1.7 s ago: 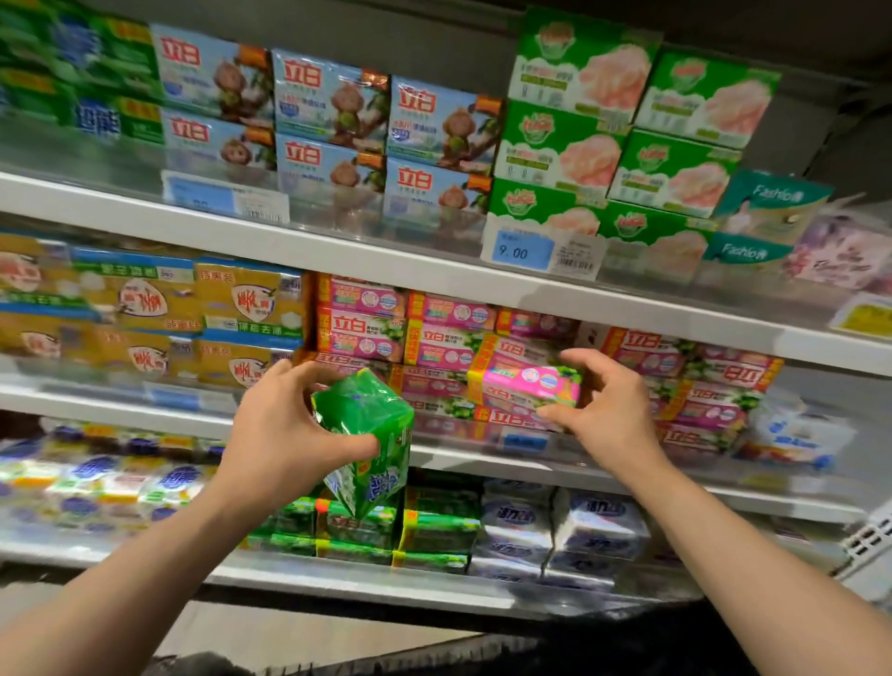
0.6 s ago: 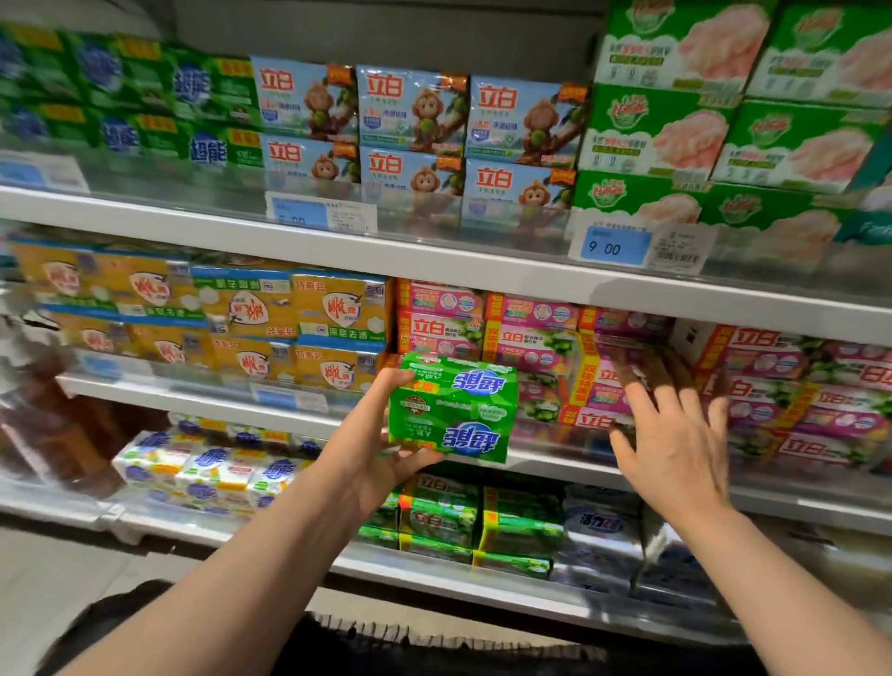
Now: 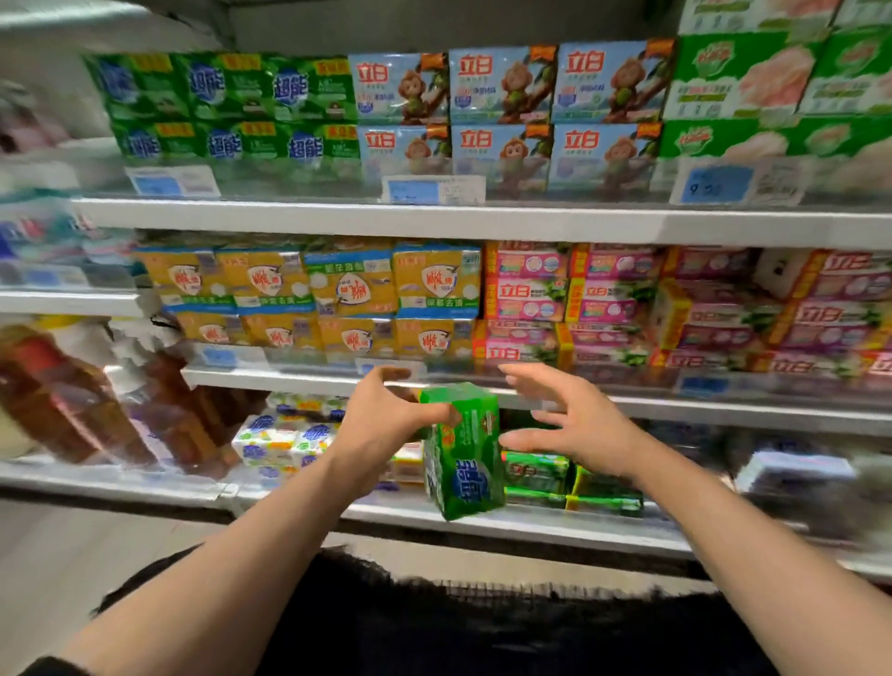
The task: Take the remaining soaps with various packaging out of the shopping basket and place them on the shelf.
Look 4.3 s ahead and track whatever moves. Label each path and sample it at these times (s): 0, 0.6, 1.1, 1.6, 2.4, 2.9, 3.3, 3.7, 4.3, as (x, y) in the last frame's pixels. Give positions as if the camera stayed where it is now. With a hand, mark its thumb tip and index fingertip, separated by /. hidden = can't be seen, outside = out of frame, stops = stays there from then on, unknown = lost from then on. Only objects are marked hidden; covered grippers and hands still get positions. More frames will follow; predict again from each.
green Chaoneng soap pack: (463, 450) (364, 307) (280, 92) (292, 118) (297, 159) (306, 165) stops
left hand: (467, 420)/(422, 377) (346, 225)/(339, 171) (279, 215)/(220, 134) (299, 223)/(214, 130) (289, 222)/(215, 134) (474, 249)/(451, 180) outside unknown
right hand: (495, 440)/(491, 370) (357, 306)/(365, 227) (272, 94)/(335, 75) (320, 160)/(333, 87) (319, 145)/(311, 127) (590, 177)/(595, 141) outside unknown

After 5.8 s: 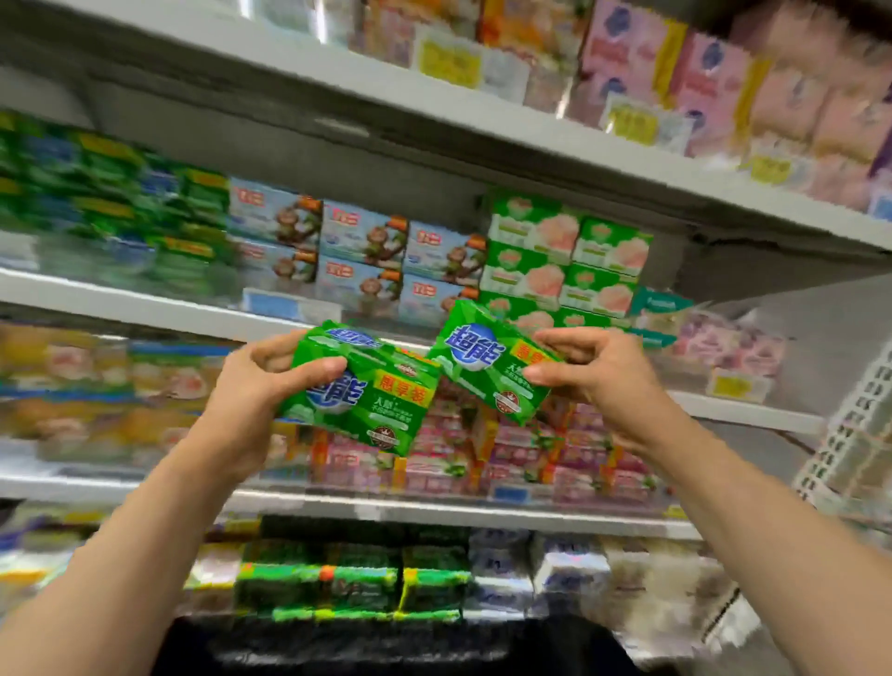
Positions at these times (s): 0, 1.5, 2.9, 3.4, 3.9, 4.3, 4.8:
green Chaoneng soap pack: (164, 262) (164, 262) (164, 262) (164, 262) (164, 262) (184, 266) (182, 264)
green Chaoneng soap pack: (493, 361) (60, 231) (45, 211) stops
green Chaoneng soap pack: (362, 387) outside outside outside outside outside outside
left hand: (342, 383)/(347, 345) outside outside outside outside (99, 237)/(103, 184) (104, 243)/(90, 192)
right hand: (526, 380)/(528, 338) (58, 220)/(80, 201) (48, 226)/(96, 218) (94, 225)/(117, 180) (219, 248)/(224, 271) (191, 253)/(231, 250) (156, 252)/(219, 250)

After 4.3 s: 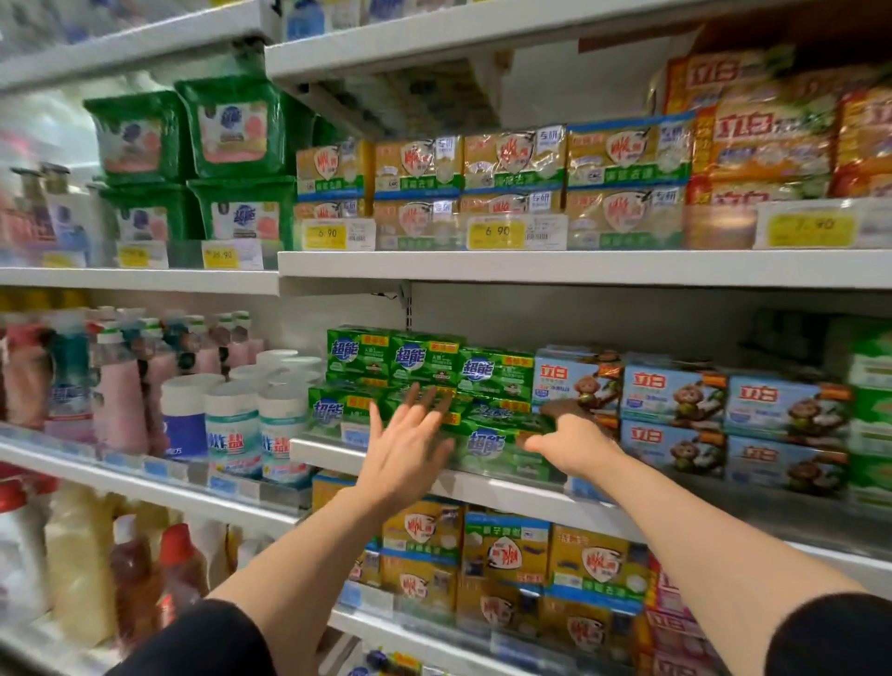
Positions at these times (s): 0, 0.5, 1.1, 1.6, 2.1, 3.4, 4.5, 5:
green Chaoneng soap pack: (507, 446) (505, 444) (515, 416) (509, 439) stops
left hand: (451, 430)/(450, 385) (453, 434)/(440, 392) (454, 433)/(438, 390) (454, 435)/(439, 389) (455, 457)/(444, 411) unknown
right hand: (518, 438)/(539, 424) (494, 442)/(526, 423) (524, 439)/(538, 397) (524, 448)/(546, 426) (558, 441)/(563, 424) unknown

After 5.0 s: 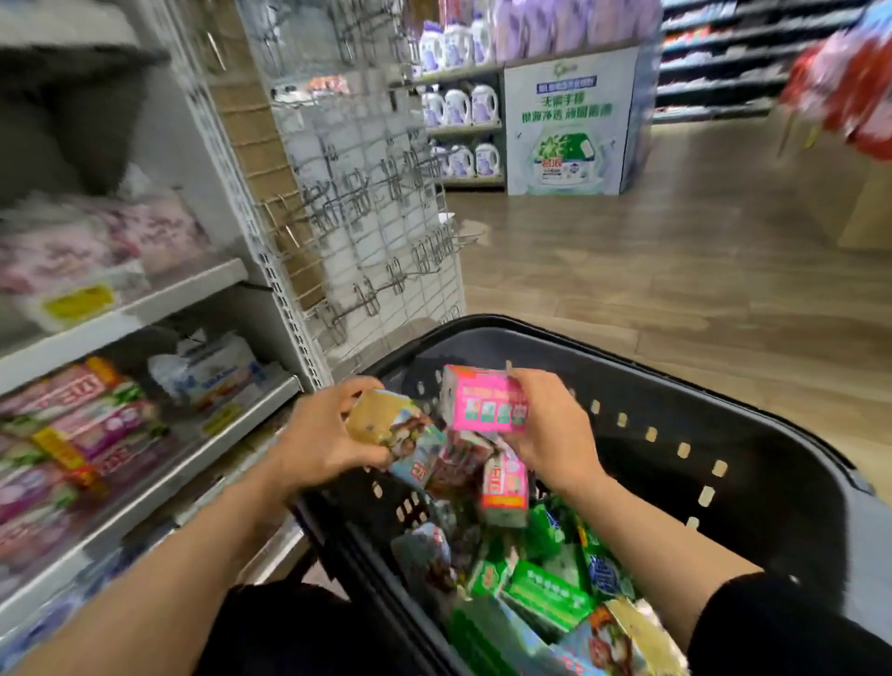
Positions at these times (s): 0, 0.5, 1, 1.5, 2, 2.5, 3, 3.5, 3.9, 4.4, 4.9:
blue Liby monkey soap pack: (396, 433) outside outside outside outside outside outside outside hidden outside outside
pink Liby soap bar: (485, 400) (13, 504) outside outside outside outside outside outside stops
left hand: (394, 467)/(397, 399) outside outside outside outside outside outside outside unknown
right hand: (492, 431)/(507, 381) (94, 522)/outside outside outside outside outside outside outside outside outside (30, 506)/(34, 483)

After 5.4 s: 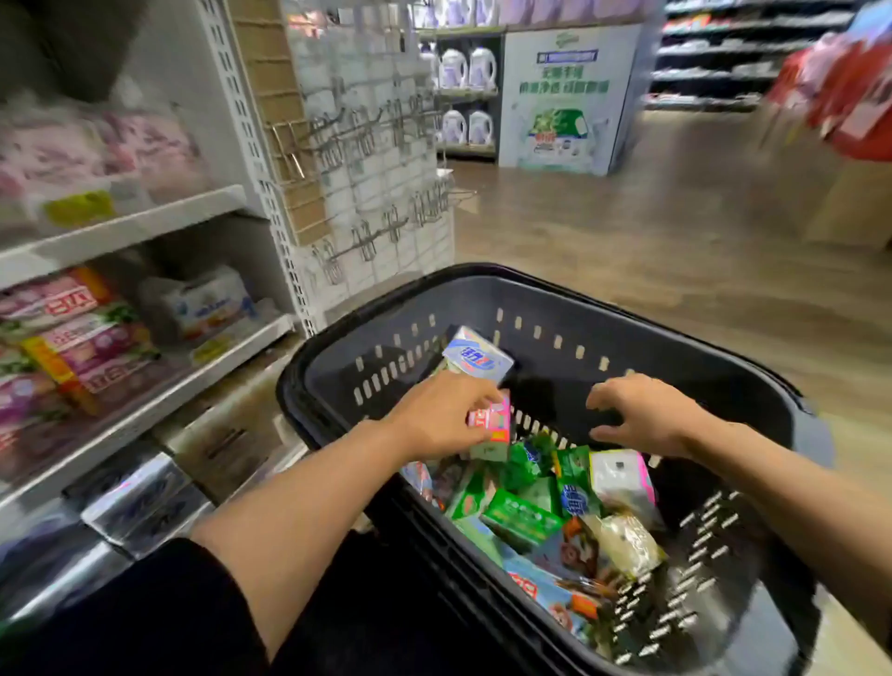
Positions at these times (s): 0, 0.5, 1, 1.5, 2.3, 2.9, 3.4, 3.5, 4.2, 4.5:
pink Liby soap bar: (623, 482) (619, 472) (588, 422) (575, 367) (80, 356) outside outside outside outside outside
pink Liby soap bar: (489, 425) (500, 416) (491, 410) (500, 407) outside outside outside outside outside outside
left hand: (491, 435)/(496, 410) (518, 432)/(485, 411) (514, 439)/(461, 405) (508, 385)/(477, 396) outside outside outside outside outside unknown
right hand: (589, 434)/(592, 415) (627, 486)/(627, 457) (586, 443)/(599, 405) (580, 387)/(594, 351) (140, 411)/(97, 328) outside outside outside outside outside

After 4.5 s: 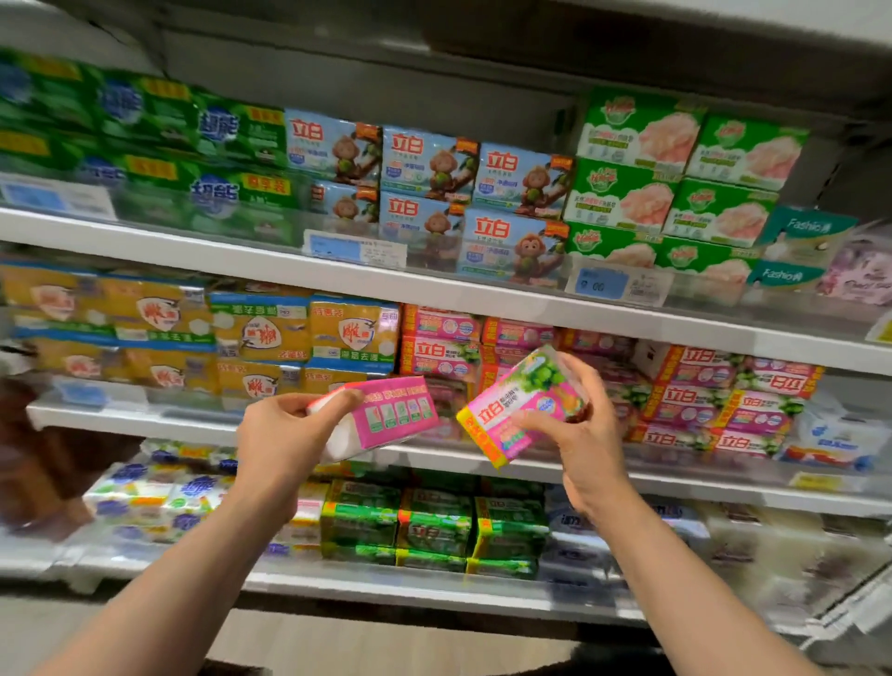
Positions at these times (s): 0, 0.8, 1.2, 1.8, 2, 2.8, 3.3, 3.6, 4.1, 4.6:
pink Liby soap bar: (523, 404) (433, 361) (431, 361) (435, 350) (437, 374) stops
pink Liby soap bar: (376, 415) (308, 423) (305, 428) (315, 430) (318, 429) (477, 401) (609, 394) (627, 377) (630, 357) (620, 355)
left hand: (358, 389)/(348, 406) (283, 396)/(275, 414) (283, 400)/(274, 420) (294, 403)/(284, 423) (295, 400)/(287, 421) (473, 451)/(454, 365) (584, 428)/(589, 363) (592, 403)/(607, 347) (625, 388)/(600, 343) (620, 382)/(581, 388)
right hand: (508, 424)/(548, 358) (431, 364)/(482, 374) (433, 359)/(473, 362) (456, 355)/(482, 359) (463, 382)/(485, 387) (565, 437)/(567, 403) (648, 432)/(655, 403) (670, 421)/(684, 396) (686, 415)/(720, 377) (655, 421)/(687, 407)

